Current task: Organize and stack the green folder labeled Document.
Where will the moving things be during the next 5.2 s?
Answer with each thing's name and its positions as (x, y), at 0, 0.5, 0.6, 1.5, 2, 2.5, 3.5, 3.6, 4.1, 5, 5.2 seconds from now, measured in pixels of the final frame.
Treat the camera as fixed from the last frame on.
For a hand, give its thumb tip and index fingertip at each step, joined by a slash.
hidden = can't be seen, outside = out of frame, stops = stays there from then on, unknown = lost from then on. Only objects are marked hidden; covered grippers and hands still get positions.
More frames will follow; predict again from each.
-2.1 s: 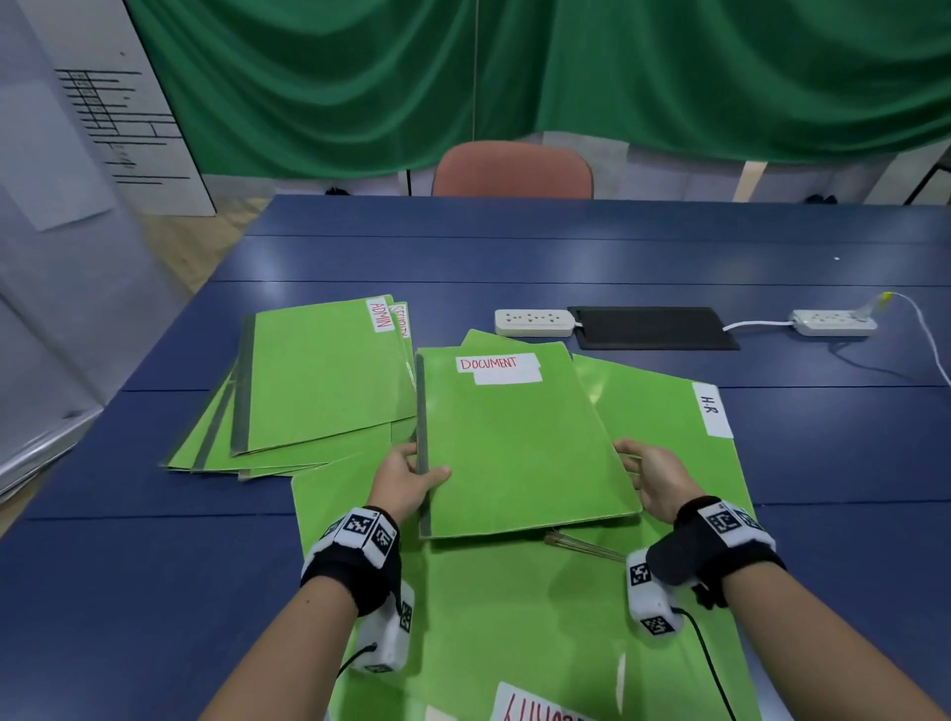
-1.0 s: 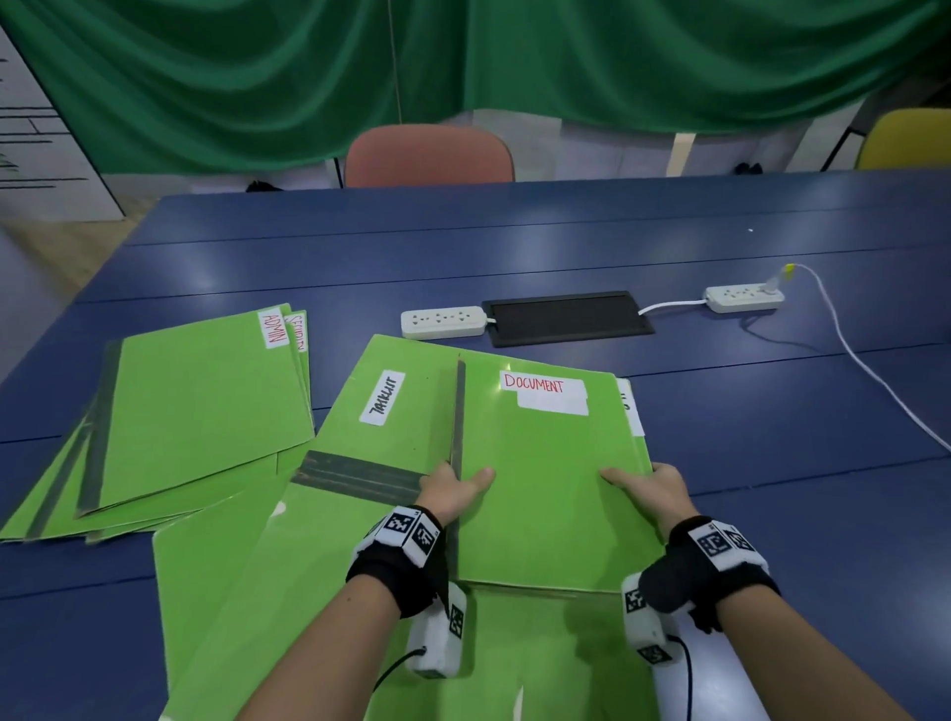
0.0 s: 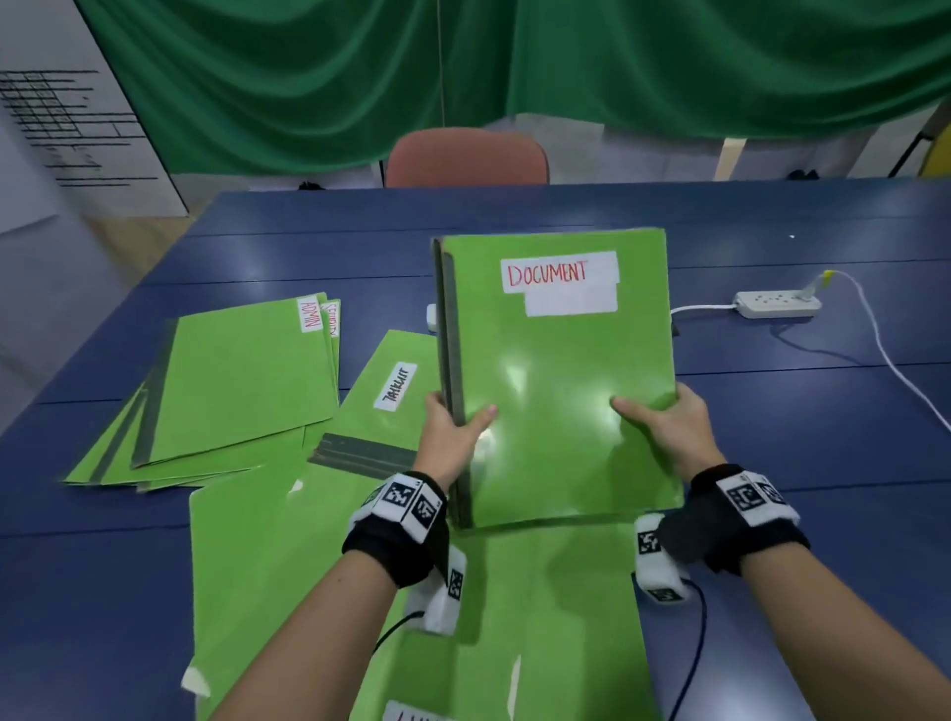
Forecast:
green folder stack labeled Document: (559, 375) (627, 427) (630, 436) (640, 430) stops
green folder labeled Security and Tasklist: (379, 476) (379, 476) (379, 476) (423, 508) (409, 478) (397, 476) (338, 428) (325, 420) (351, 419) (403, 406) (401, 420)
left hand: (493, 405)/(449, 391) (573, 451)/(531, 417) (575, 454)/(540, 418) (331, 526)/(306, 492) (257, 470)/(255, 447) (226, 491)/(225, 473) (114, 429)/(111, 394) (104, 390)/(117, 354) (97, 355)/(127, 337) (325, 446)/(315, 428) (328, 471)/(306, 439)
right hand: (611, 405)/(634, 387) (669, 430)/(717, 420) (674, 437)/(732, 406) (498, 508)/(504, 491) (465, 488)/(498, 468) (464, 456)/(475, 459) (377, 479)/(400, 474) (348, 500)/(366, 492) (443, 437)/(463, 438) (478, 399)/(480, 416) (455, 441)/(473, 419)

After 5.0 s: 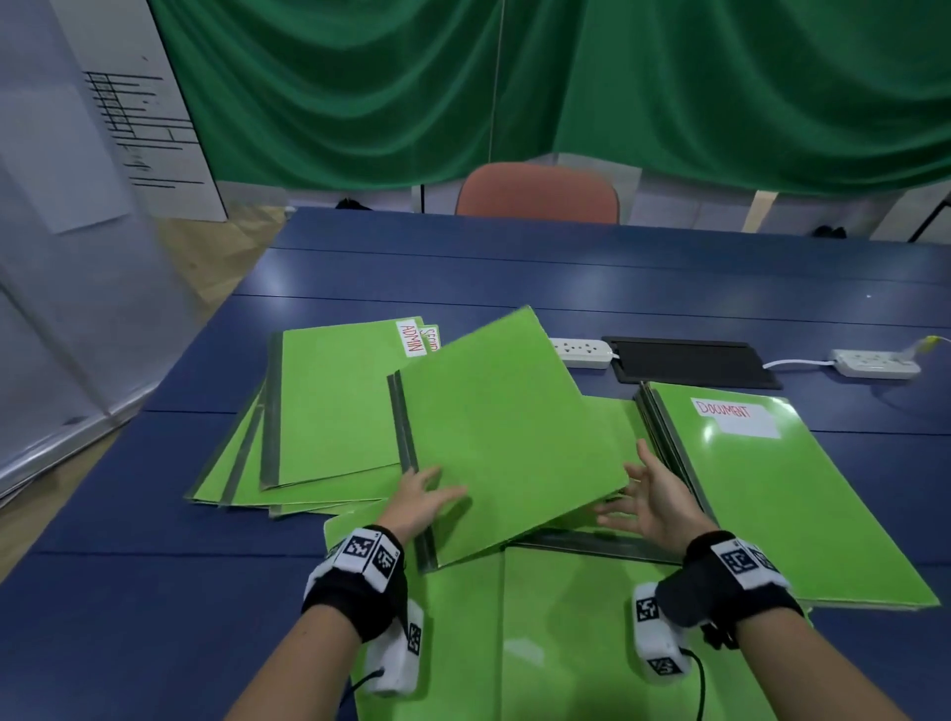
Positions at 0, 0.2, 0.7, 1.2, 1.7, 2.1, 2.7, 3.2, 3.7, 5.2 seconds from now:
green folder stack labeled Document: (776, 488) (776, 488) (776, 488) (776, 488) (758, 493) (751, 496) (761, 440) (706, 438) (749, 373) (763, 486)
green folder labeled Security and Tasklist: (505, 439) (502, 453) (551, 409) (752, 465) (627, 436) (540, 405) (549, 428) hidden hidden hidden
left hand: (472, 482)/(445, 459) (466, 507)/(431, 470) (485, 463)/(460, 434) (673, 488)/(645, 465) (584, 486)/(543, 464) (535, 484)/(495, 471) (543, 478)/(504, 451) (609, 451)/(602, 460) (698, 405)/(633, 378) (725, 505)/(660, 485)
right hand: (630, 445)/(614, 460) (600, 486)/(606, 462) (656, 493)/(657, 462) (843, 493)/(857, 484) (809, 501)/(855, 516) (815, 520)/(836, 529) (867, 476)/(821, 438) (767, 463)/(764, 437) (824, 421)/(855, 380) (806, 509)/(828, 514)

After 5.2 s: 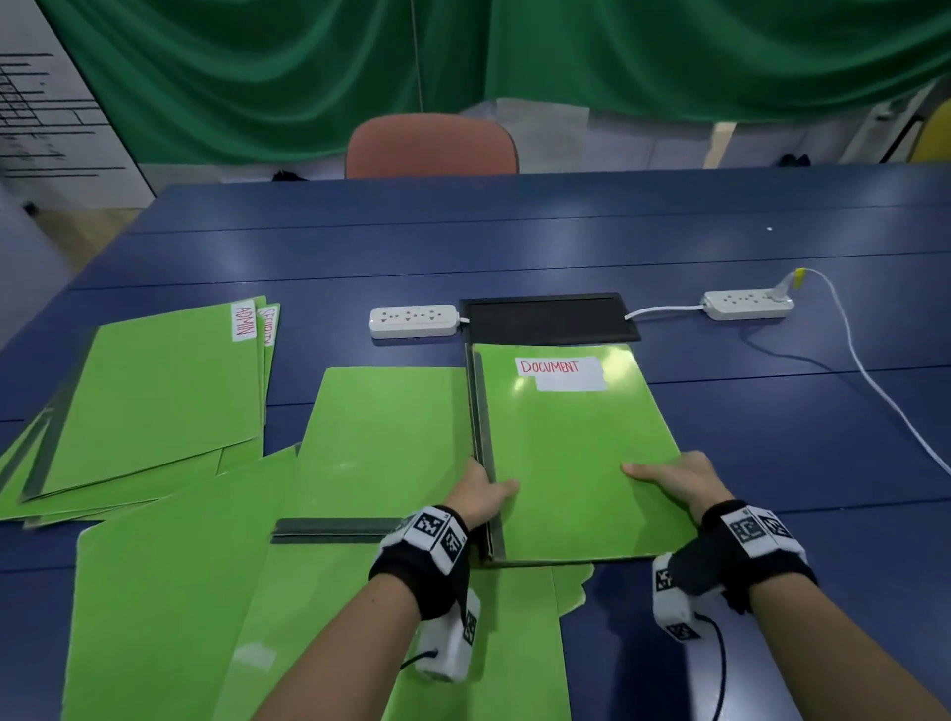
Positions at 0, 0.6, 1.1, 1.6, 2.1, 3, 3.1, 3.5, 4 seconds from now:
plain green folder with grey spine: (371, 528) (371, 528) (357, 543) (325, 525) (205, 501) (291, 459) (296, 489) (277, 500) (313, 470)
left hand: (518, 475)/(471, 457) (501, 461)/(459, 452) (307, 540)/(274, 528) (236, 492)/(222, 457) (98, 542)/(94, 524) (162, 552)/(215, 481) (182, 564)/(224, 488) (204, 509)/(195, 476) (186, 506)/(197, 492)
right hand: (621, 470)/(644, 473) (615, 460)/(657, 438) (416, 536)/(417, 503) (439, 526)/(435, 497) (361, 509)/(400, 514) (431, 458)/(426, 484) (444, 455)/(438, 482) (382, 518)/(415, 481) (383, 492)/(434, 447)

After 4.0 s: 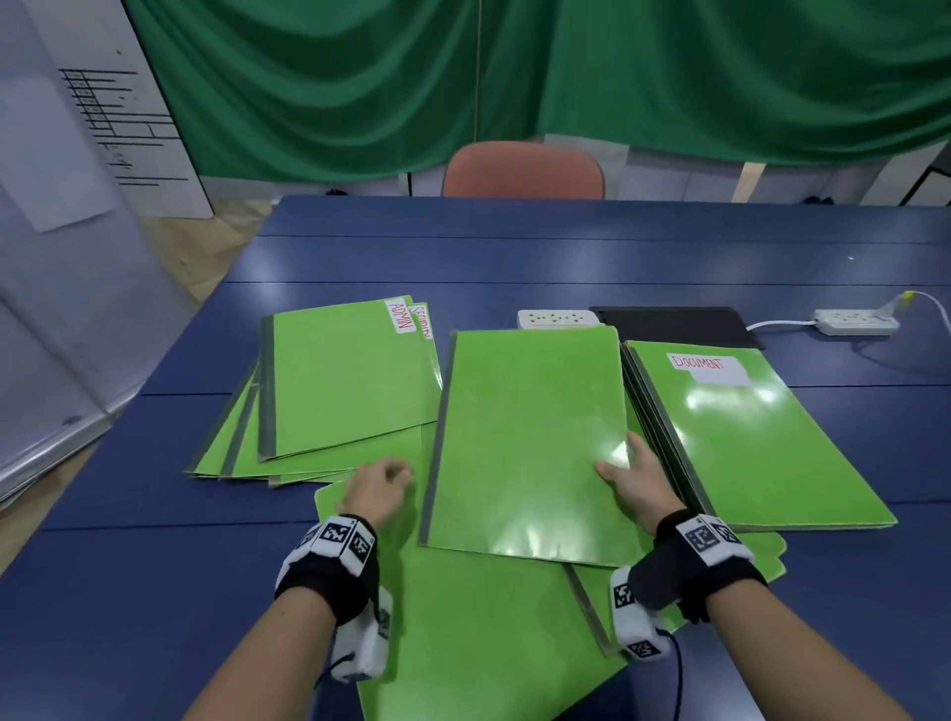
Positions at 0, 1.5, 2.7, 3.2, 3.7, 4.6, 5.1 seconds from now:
plain green folder with grey spine: (530, 443) (548, 445) (594, 437) stops
plain green folder with grey spine: (475, 617) (414, 528) (432, 443) (390, 461) (451, 467) (442, 442) (440, 302)
plain green folder: hidden (640, 558) (640, 558) (640, 558) (607, 556) (575, 561) (575, 561)
left hand: (411, 471)/(410, 462) (378, 437)/(332, 394) unknown
right hand: (594, 465)/(625, 430) (603, 470)/(636, 450) (496, 595)/(488, 500) (414, 592)/(394, 505) (532, 563)/(544, 500) (520, 509)/(544, 461) (505, 428)/(533, 406)

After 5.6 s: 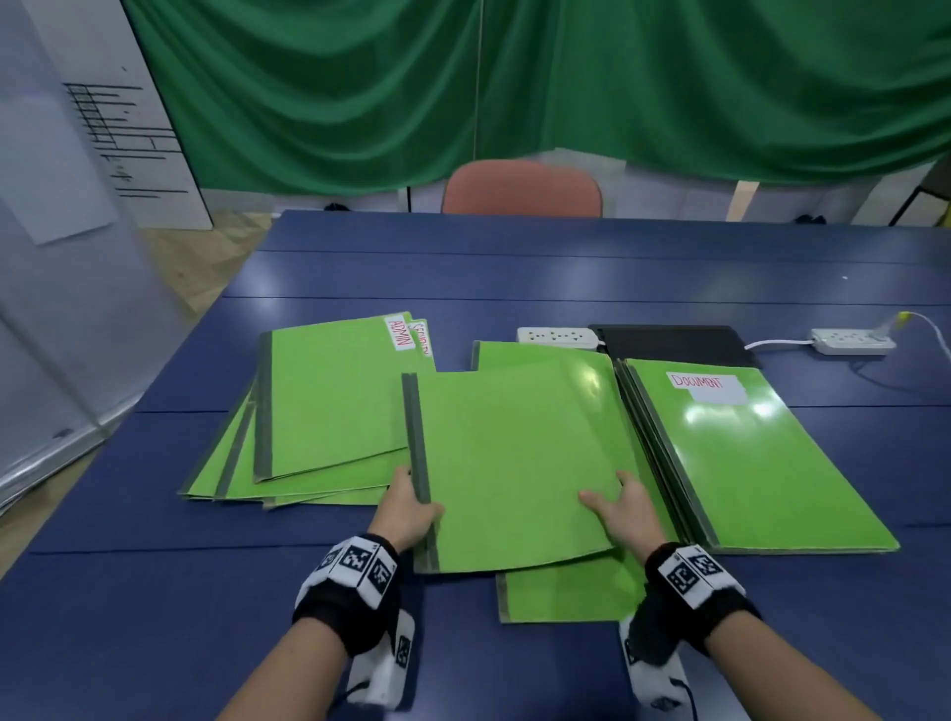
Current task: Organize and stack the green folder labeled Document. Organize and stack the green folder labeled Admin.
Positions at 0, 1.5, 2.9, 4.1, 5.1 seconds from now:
green folder stack labeled Document: (747, 452) (747, 452) (747, 452) (739, 454) (543, 490)
plain green folder with grey spine: (513, 468) (553, 459) (546, 493) (543, 483) hidden
left hand: (443, 500)/(415, 462) (480, 458)/(474, 450) (497, 518)/(443, 476) (693, 445)/(620, 434) (479, 484)/(439, 480)
right hand: (575, 490)/(614, 467) (594, 492)/(656, 461) (645, 493)/(652, 461) (750, 436)/(778, 461) (584, 471)/(626, 458)

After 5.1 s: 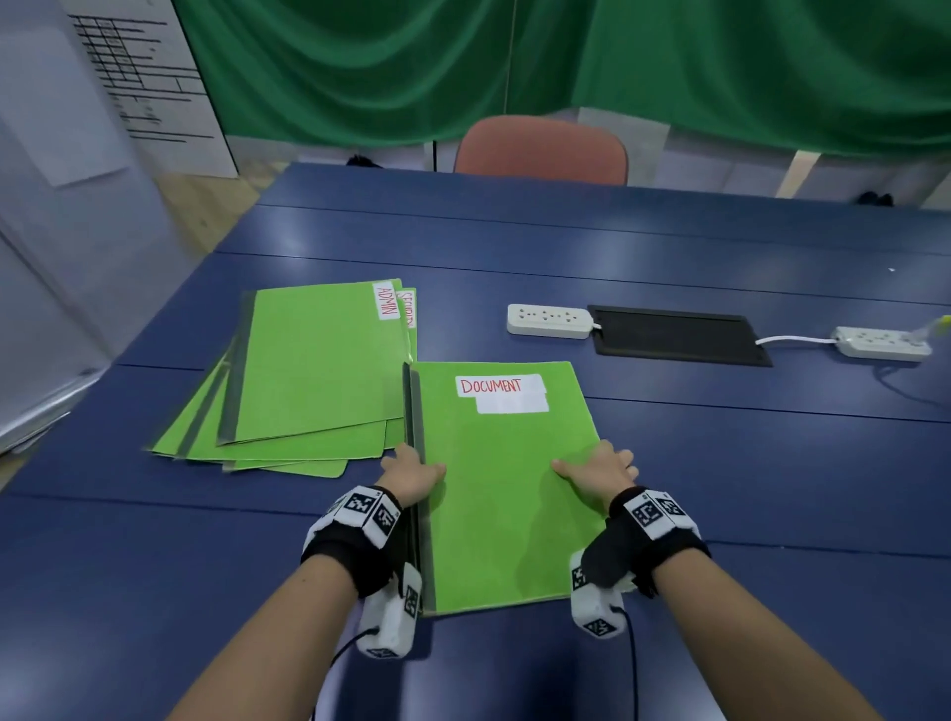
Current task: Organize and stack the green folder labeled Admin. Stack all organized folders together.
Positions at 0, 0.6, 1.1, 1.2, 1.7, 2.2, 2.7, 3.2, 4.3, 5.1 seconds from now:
green folder stack labeled Document: (505, 479) (569, 462) (580, 456) stops
green folder stack labeled Admin: (312, 367) (312, 367) (312, 367) (312, 367) (323, 365) (333, 370) (332, 409) (292, 312) (327, 338) (349, 437)
left hand: (440, 466)/(405, 458) (498, 459)/(471, 426) (441, 437)/(427, 415) (398, 420)/(391, 398) (246, 412)/(223, 398) (275, 369)/(228, 362) (270, 411)/(231, 413) (202, 338)/(164, 311) (255, 393)/(229, 401) (281, 453)/(244, 440)
right hand: (553, 462)/(602, 452) (608, 453)/(660, 444) (515, 428)/(546, 397) (468, 423)/(494, 392) (386, 400)/(411, 391) (377, 400)/(419, 384) (371, 443)/(431, 424) (354, 360)/(396, 320) (368, 382)/(416, 362) (391, 456)/(441, 437)

